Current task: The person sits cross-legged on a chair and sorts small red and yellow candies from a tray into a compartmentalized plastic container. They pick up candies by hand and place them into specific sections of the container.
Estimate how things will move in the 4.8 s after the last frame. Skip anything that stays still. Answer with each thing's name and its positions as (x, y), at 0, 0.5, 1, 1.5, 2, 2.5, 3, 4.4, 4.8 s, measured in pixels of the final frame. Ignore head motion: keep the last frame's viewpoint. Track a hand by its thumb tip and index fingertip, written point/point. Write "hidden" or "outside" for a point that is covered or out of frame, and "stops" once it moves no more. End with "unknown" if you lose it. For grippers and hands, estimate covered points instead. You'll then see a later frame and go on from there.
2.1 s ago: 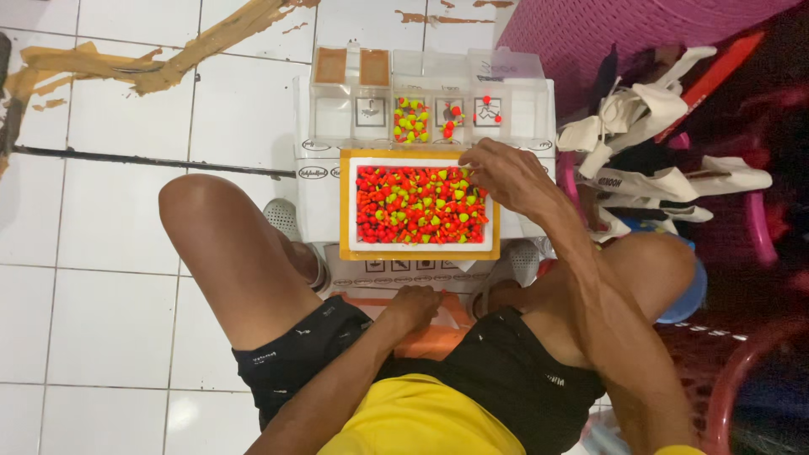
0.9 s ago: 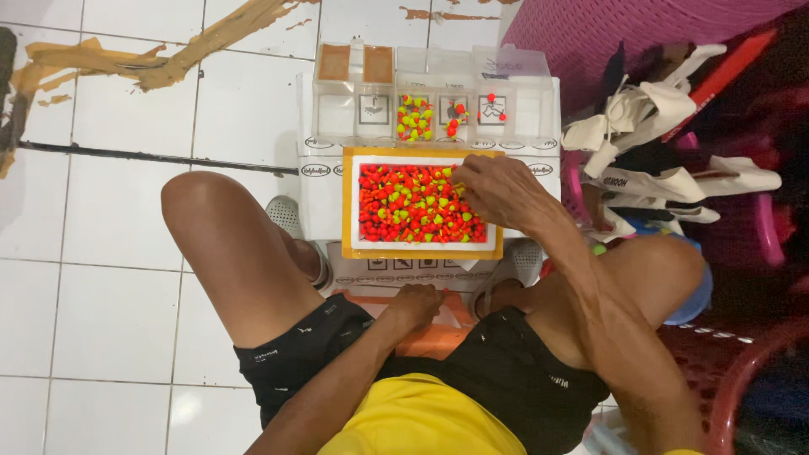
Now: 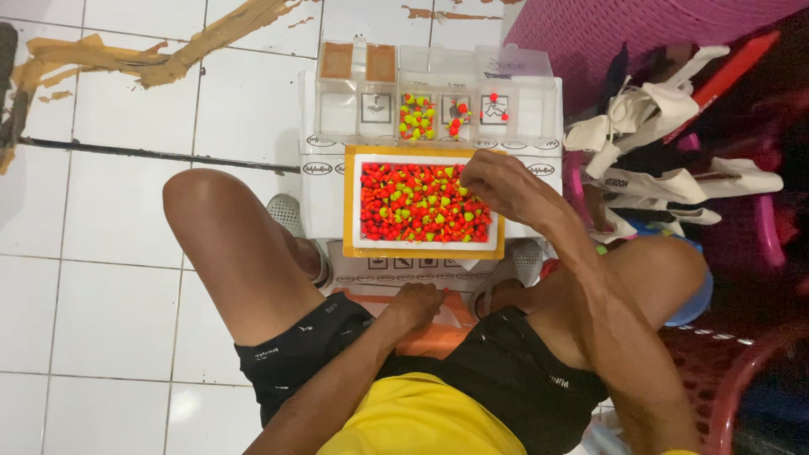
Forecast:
yellow candy with thin stem: (464, 191) (463, 191) (462, 189) (459, 165) (515, 117) (510, 123) (510, 122) (557, 82) (487, 110)
right hand: (471, 187)/(464, 190) (470, 196)/(465, 187) (469, 195)/(467, 186) (467, 174)/(453, 161) (515, 120)/(509, 114) (508, 128)/(506, 124) (509, 122)/(508, 124) (555, 83)/(555, 81) (489, 115)/(489, 103)

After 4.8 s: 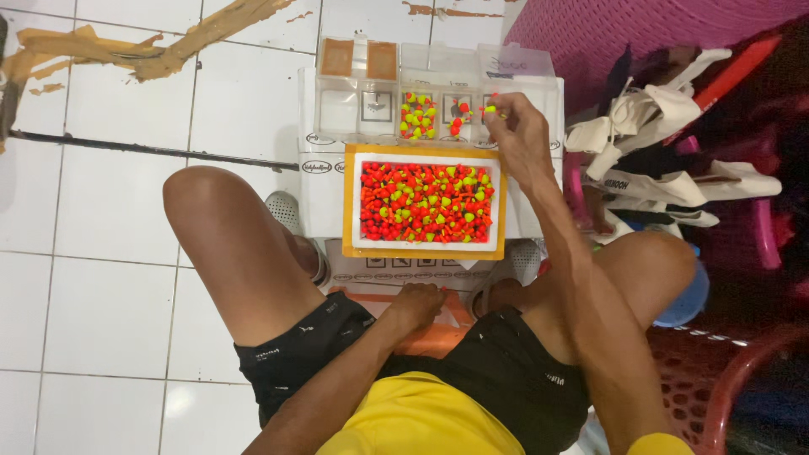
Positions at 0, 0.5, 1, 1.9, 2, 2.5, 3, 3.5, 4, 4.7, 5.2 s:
yellow candy with thin stem: (489, 110) (458, 125) (458, 125) hidden hidden hidden hidden hidden hidden hidden hidden
red candy with thin stem: hidden hidden hidden (456, 166) (454, 164) (464, 156) (457, 166) (472, 146) (477, 145) (486, 118) hidden
left hand: (441, 313)/(441, 301) (438, 312)/(437, 303) (440, 312)/(438, 304) (437, 311)/(437, 305) (439, 311)/(439, 304) (438, 309)/(438, 304) (438, 311)/(439, 306) (439, 310)/(439, 302) (440, 310)/(440, 299) (472, 318)/(467, 312) (457, 247)/(463, 239)
right hand: (491, 116)/(491, 103) (478, 131)/(472, 119) (459, 184)/(449, 180) (456, 171)/(444, 164) (456, 169)/(444, 157) (465, 168)/(455, 152) (455, 174)/(444, 162) (475, 152)/(469, 134) (485, 141)/(471, 142) (489, 116)/(487, 121) (461, 109)/(453, 103)

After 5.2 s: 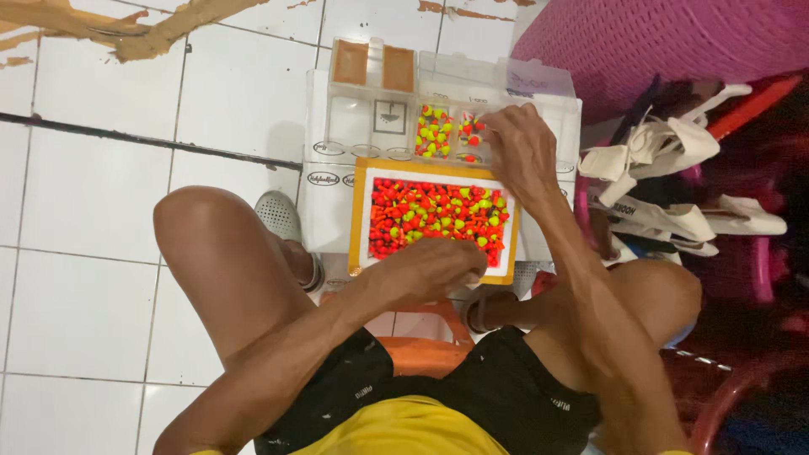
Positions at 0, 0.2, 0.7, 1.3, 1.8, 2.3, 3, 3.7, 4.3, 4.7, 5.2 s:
yellow candy with thin stem: hidden hidden hidden hidden hidden (490, 128) (482, 139) (445, 163) hidden hidden hidden
left hand: (479, 282)/(484, 272) (466, 293)/(476, 275) (468, 284)/(489, 268) (443, 194)/(449, 177) (441, 195)/(446, 182) (439, 197)/(446, 186) (445, 189)/(457, 172) (449, 179)/(440, 180) (447, 188)/(448, 165) stops
right hand: (486, 134)/(479, 127) (485, 126)/(474, 124) (485, 133)/(474, 132) (484, 129)/(481, 134) (481, 133)/(480, 136) (492, 140)/(499, 141) (484, 151)/(486, 156) (442, 194)/(446, 175) (557, 105)/(542, 124) (481, 128)/(478, 142) (479, 138)/(474, 128)

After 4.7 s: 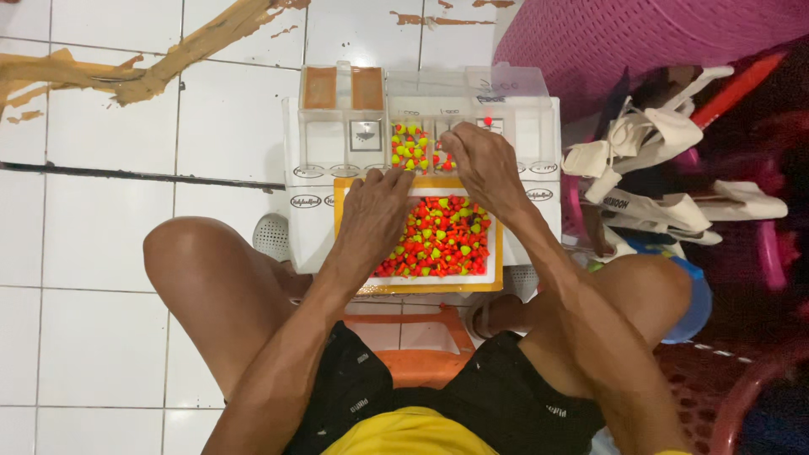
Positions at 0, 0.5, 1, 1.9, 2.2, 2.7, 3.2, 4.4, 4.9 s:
red candy with thin stem: hidden hidden hidden hidden (421, 200) (434, 189) (436, 181) (501, 138) (492, 147)
left hand: (413, 199)/(414, 177) (411, 198)/(414, 178) (379, 202)/(402, 184) (383, 218)/(395, 206) (393, 207)/(400, 201) (414, 183)/(426, 172) (414, 181)/(431, 164) (423, 183)/(431, 171) (431, 192)/(420, 182)
right hand: (444, 136)/(445, 150) (442, 146)/(436, 137) (451, 204)/(448, 204) (408, 221)/(412, 214) (423, 209)/(417, 194) (429, 198)/(427, 180) (432, 189)/(430, 168) (494, 146)/(497, 139) (490, 150)/(487, 147)

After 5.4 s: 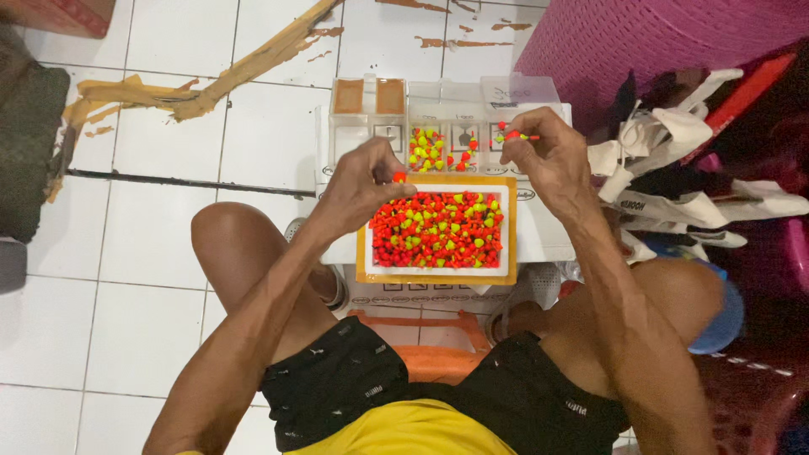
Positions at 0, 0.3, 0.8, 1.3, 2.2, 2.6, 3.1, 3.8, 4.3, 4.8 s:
red candy with thin stem: (513, 135) (483, 155) (476, 160) (481, 144) (478, 152) (496, 138) (490, 139) (492, 145) (480, 147) (483, 140)
red candy with thin stem: (399, 177) (410, 176) stops
left hand: (416, 191)/(399, 175) (409, 174)/(422, 177) (409, 170)/(426, 171) (422, 177)/(423, 182) (428, 182)/(433, 172) (422, 184)/(423, 172) stops
right hand: (508, 140)/(508, 134) (478, 164)/(479, 158) (471, 165)/(469, 163) (478, 157)/(474, 173) (483, 153)/(471, 148) (491, 140)/(489, 142) (484, 145)/(486, 140) (496, 128)/(489, 158) (481, 149)/(474, 144) (489, 134)/(482, 146)

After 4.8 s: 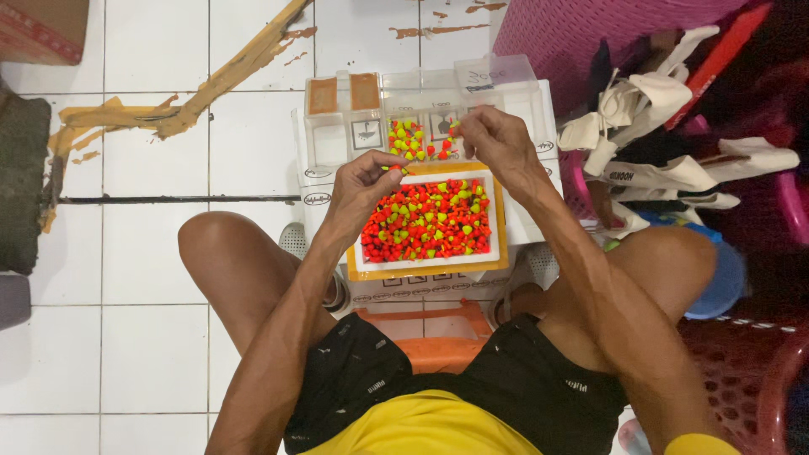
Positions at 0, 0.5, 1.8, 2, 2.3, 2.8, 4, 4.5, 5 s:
red candy with thin stem: (394, 168) (395, 167) (404, 170) (405, 170) (424, 164) (440, 141) (444, 142) (443, 150) hidden
red candy with thin stem: hidden hidden hidden hidden hidden (373, 205) (375, 163) (388, 168) (384, 172)
left hand: (401, 175)/(403, 160) (401, 172)/(404, 159) (409, 180)/(406, 160) (410, 181)/(406, 158) (393, 166)/(398, 155) (372, 217)/(380, 206) (380, 168)/(390, 154) (381, 163)/(405, 165) (394, 181)/(390, 167)
right hand: (463, 119)/(458, 132) (454, 130)/(457, 135) (408, 194)/(400, 171) (407, 193)/(402, 171) (422, 170)/(412, 156) (438, 151)/(437, 135) (441, 153)/(435, 131) (447, 145)/(443, 164) (465, 119)/(470, 151)

